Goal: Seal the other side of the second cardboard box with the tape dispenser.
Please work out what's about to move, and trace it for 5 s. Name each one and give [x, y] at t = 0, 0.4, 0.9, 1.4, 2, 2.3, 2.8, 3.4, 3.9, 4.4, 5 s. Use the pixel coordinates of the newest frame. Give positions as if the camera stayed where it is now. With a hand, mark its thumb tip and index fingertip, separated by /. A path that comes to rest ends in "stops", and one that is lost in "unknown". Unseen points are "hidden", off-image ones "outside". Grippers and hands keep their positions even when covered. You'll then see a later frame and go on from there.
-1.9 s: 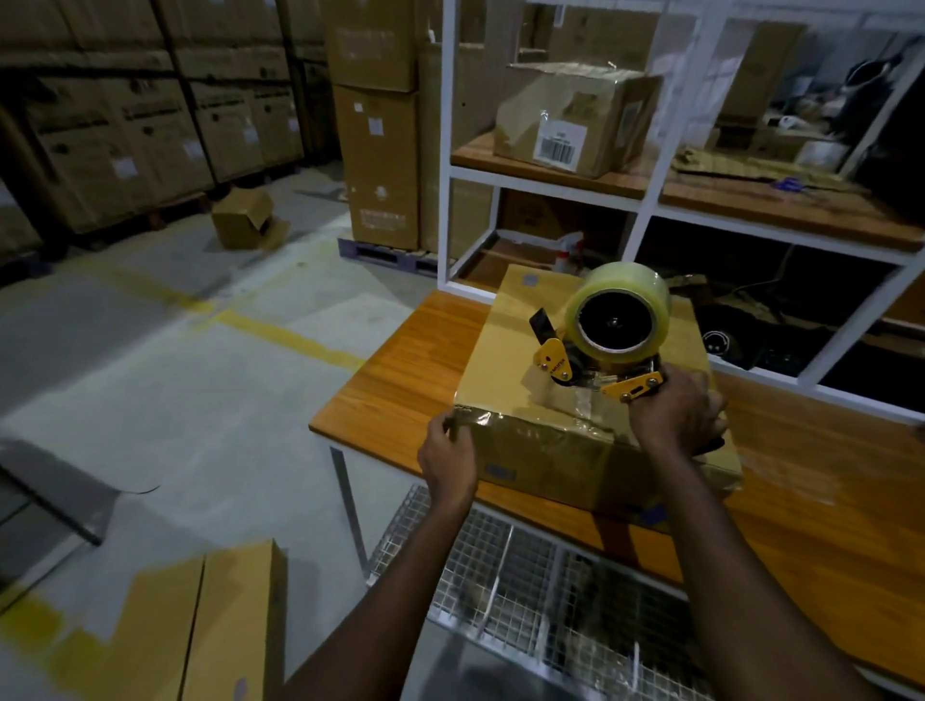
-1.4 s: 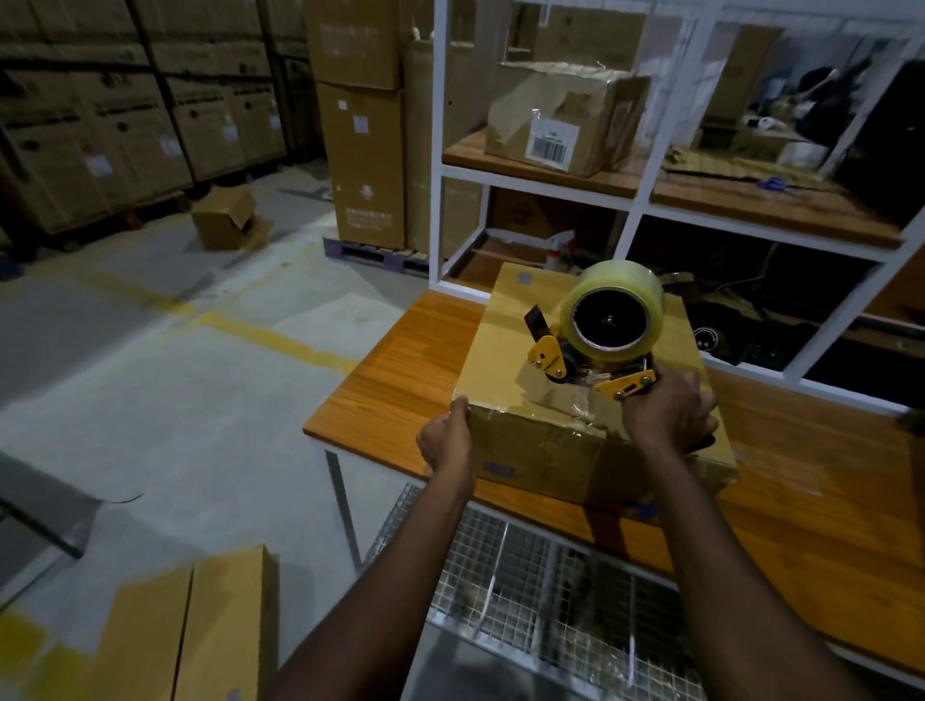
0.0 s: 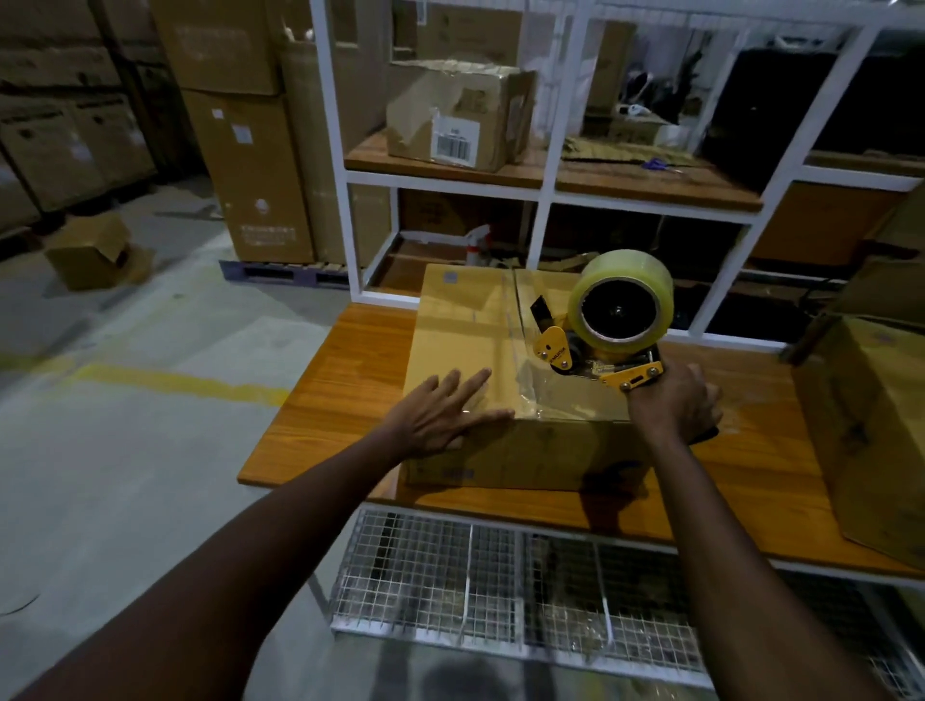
yellow tape dispenser with clear tape roll: [614, 331] [661, 339] [719, 345] [775, 353] [767, 330] [751, 326] [723, 320] [657, 302] [713, 307] [639, 293] [469, 295]
taped cardboard box with blue logo: [517, 373] [521, 372] [518, 368] [517, 366] [512, 369] [509, 370] [496, 384] [461, 384] [448, 377] [476, 381] [433, 376]
left hand: [476, 437]/[509, 395] [491, 458]/[533, 408] [547, 466]/[593, 423] [619, 465]/[644, 427] [680, 429]/[649, 406] [649, 426]/[645, 393] [637, 462]/[614, 399] [454, 428]/[412, 392] [633, 419]/[583, 377] [598, 478]/[563, 415] [405, 449]/[391, 396]
right hand: [637, 368]/[640, 374] [675, 379]/[683, 388] [733, 396]/[738, 397] [787, 402]/[795, 409] [789, 370]/[788, 378] [772, 364]/[772, 372] [746, 358]/[745, 364] [675, 341]/[676, 350] [736, 343]/[735, 351] [665, 330]/[666, 334] [511, 324]/[511, 319]

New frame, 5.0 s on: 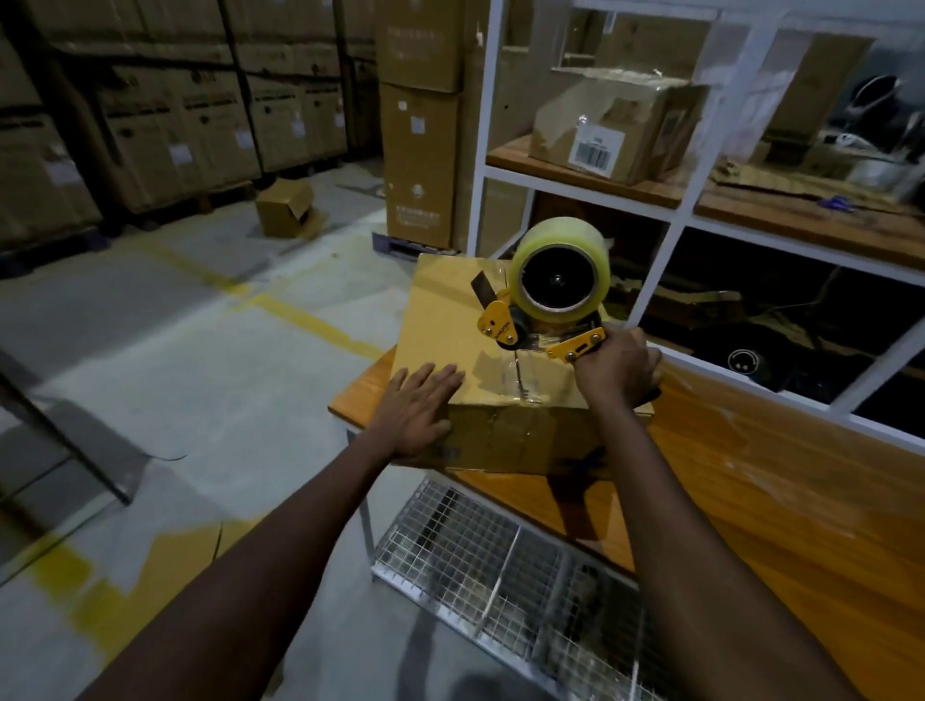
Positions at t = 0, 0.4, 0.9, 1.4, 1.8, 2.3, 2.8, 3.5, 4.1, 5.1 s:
yellow tape dispenser with clear tape roll: [555, 296] [533, 278] [531, 283] [524, 311] [487, 330] [482, 341] [474, 352] [471, 354] [474, 363] [513, 372]
left hand: [456, 419]/[460, 372] [443, 343]/[449, 344] [461, 343]/[459, 341] [381, 391]/[376, 374] [355, 396]/[353, 377] [364, 411]/[365, 404] [384, 401]/[378, 413] [390, 429]/[390, 410] [392, 432]/[393, 376] [452, 428]/[431, 375]
right hand: [589, 333]/[592, 329] [551, 321]/[562, 320] [544, 333]/[558, 330] [543, 350]/[545, 355] [520, 353]/[521, 351] [519, 363]/[520, 354] [515, 367]/[520, 356] [513, 367]/[519, 362] [515, 385]/[522, 370] [580, 380]/[577, 371]

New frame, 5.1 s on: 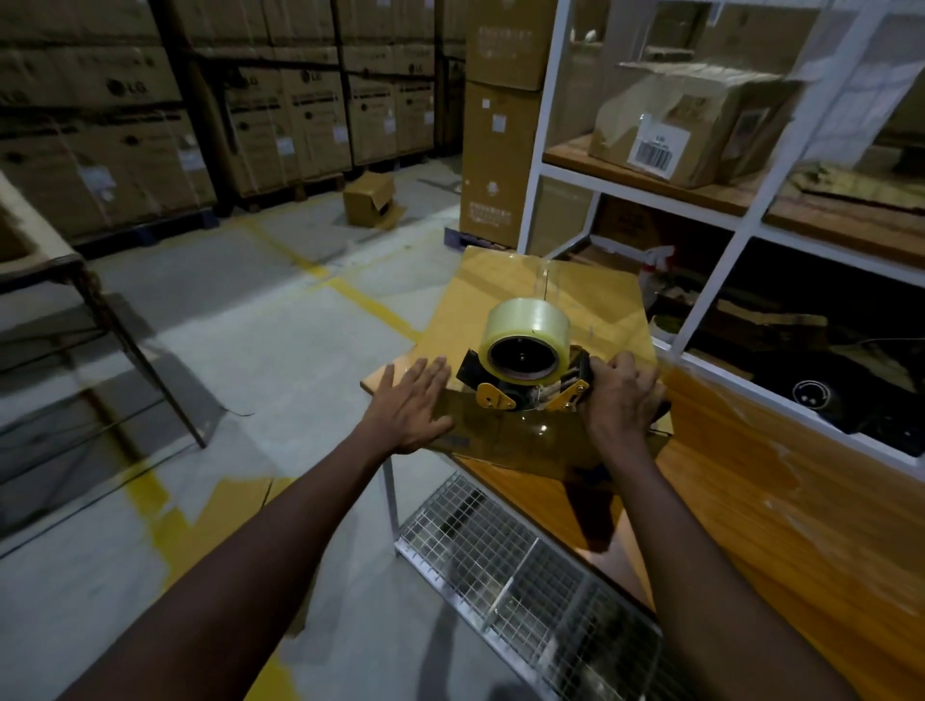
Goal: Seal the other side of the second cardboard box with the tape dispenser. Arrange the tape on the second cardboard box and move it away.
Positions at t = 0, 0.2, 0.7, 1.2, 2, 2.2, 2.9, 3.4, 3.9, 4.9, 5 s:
yellow tape dispenser with clear tape roll: [528, 369] [562, 377] [594, 387] [650, 400] [683, 419] [685, 423] [720, 456] [702, 473] [692, 479] [766, 521] [768, 531]
taped cardboard box with blue logo: [542, 354] [534, 358] [534, 363] [539, 367] [531, 362] [528, 362] [531, 362] [528, 361] [524, 356] stops
left hand: [454, 414]/[447, 362] [455, 413]/[448, 361] [520, 421]/[497, 370] [515, 429]/[495, 373] [554, 445]/[539, 385] [582, 445]/[559, 388] [613, 463]/[596, 401] [617, 468]/[599, 402] [626, 474]/[599, 402] [620, 466]/[595, 402] [621, 467]/[595, 402]
right hand: [596, 386]/[594, 376] [630, 395]/[630, 390] [661, 406]/[663, 403] [717, 432]/[724, 424] [747, 461]/[750, 454] [746, 468]/[756, 458] [762, 507]/[767, 491] [746, 514]/[756, 524] [696, 527]/[697, 530] [763, 567]/[797, 580] [762, 581]/[796, 594]

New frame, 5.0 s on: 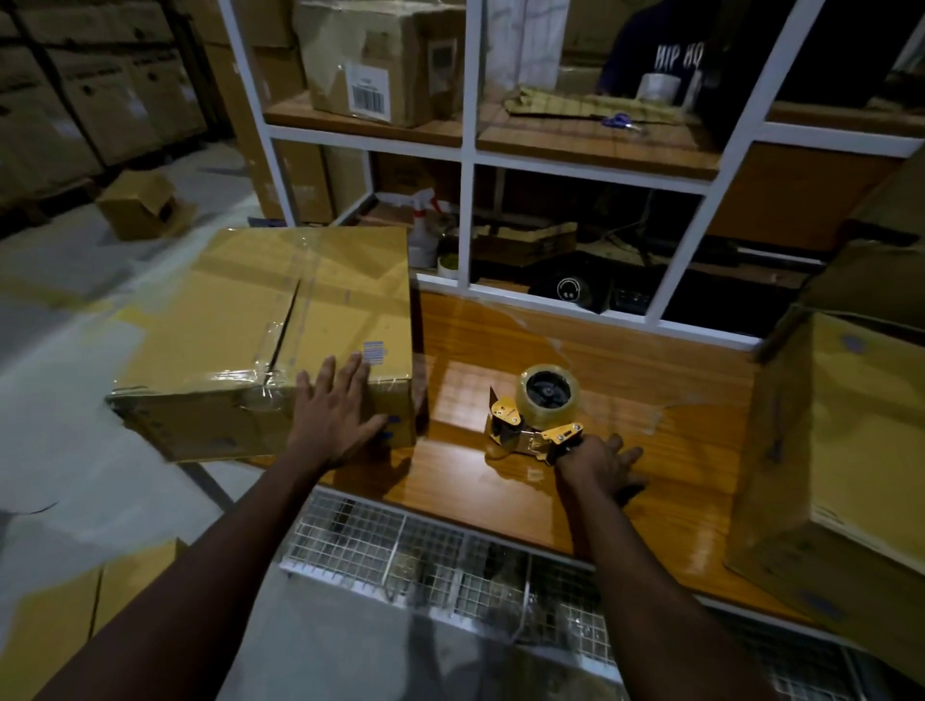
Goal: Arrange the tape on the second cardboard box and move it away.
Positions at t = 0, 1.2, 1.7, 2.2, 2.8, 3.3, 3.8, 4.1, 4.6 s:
taped cardboard box with blue logo: [283, 340] [254, 341] [250, 337] [248, 339] [246, 340] [254, 336] [270, 331] [248, 329] [274, 328]
left hand: [386, 413]/[363, 358] [112, 418]/[112, 397] [182, 431]/[118, 402] [133, 400]/[134, 400] [126, 400]/[118, 409] [140, 398]/[116, 362] [183, 385]/[187, 358] [216, 380]/[216, 345] [225, 380]/[228, 351]
right hand: [547, 456]/[574, 455] [196, 381]/[215, 348] [189, 386]/[208, 369] [189, 393]/[210, 371] [183, 394]/[208, 375] [186, 387]/[226, 376] [222, 404]/[224, 368] [207, 375]/[215, 345] [261, 366]/[277, 353]

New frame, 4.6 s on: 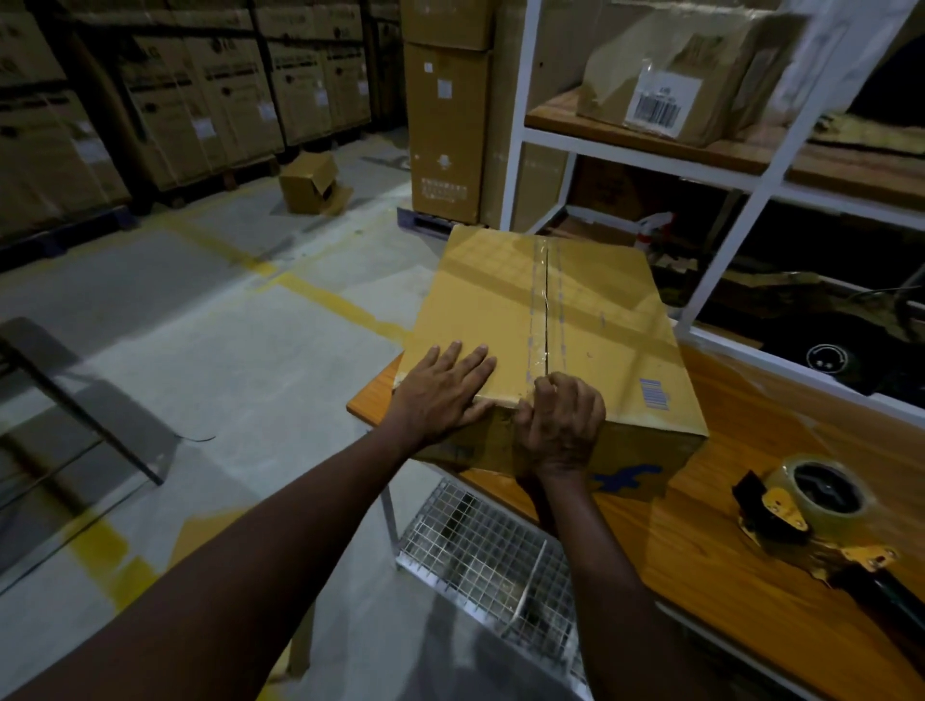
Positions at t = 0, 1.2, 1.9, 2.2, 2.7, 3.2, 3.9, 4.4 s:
left hand: [488, 399]/[480, 363] [548, 442]/[564, 375] [547, 453]/[561, 378] [552, 447]/[566, 374] [552, 445]/[566, 373] [547, 446]/[563, 374] [536, 430]/[540, 359] [425, 392]/[431, 353]
right hand: [531, 393]/[544, 381] [639, 381]/[649, 362] [727, 436]/[692, 389] [690, 443]/[681, 405] [668, 444]/[684, 410] [678, 456]/[679, 406] [598, 458]/[608, 388] [596, 430]/[654, 380]

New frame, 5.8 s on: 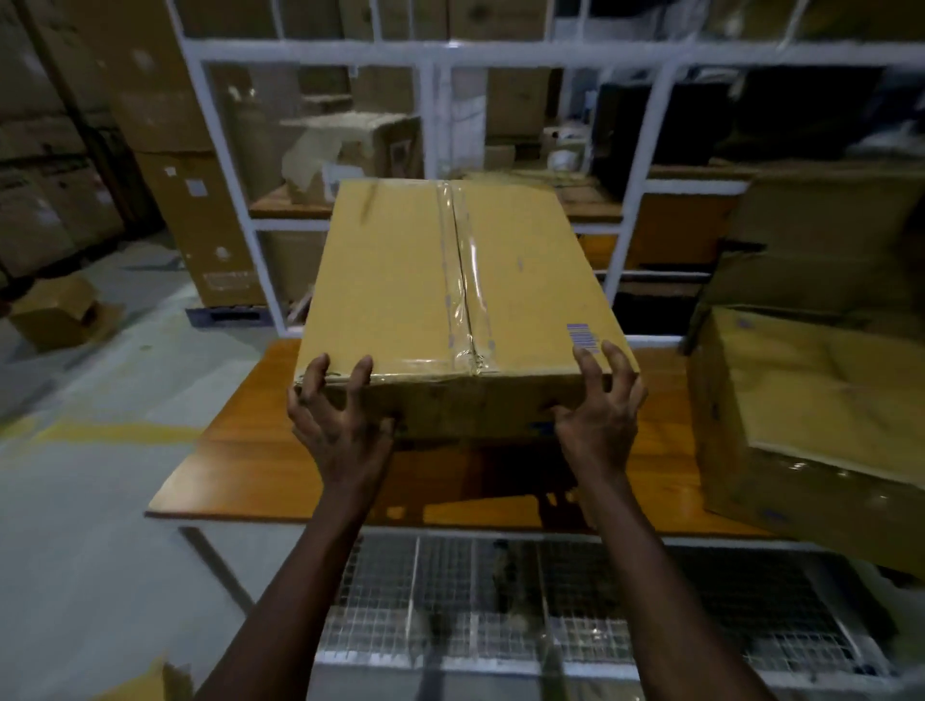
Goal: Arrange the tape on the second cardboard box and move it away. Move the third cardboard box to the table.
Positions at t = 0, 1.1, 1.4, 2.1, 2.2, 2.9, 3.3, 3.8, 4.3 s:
taped cardboard box with blue logo: [465, 306] outside outside hidden hidden hidden hidden hidden hidden
cardboard box with untaped flaps: [147, 685] [147, 685] [147, 685] [147, 685] [147, 685] [147, 685] outside outside outside
left hand: [395, 411]/[364, 359] [849, 404]/[819, 331] [608, 372]/[579, 307] outside outside outside outside outside outside
right hand: [557, 413]/[576, 353] outside [649, 356]/[689, 304] outside outside outside outside outside outside

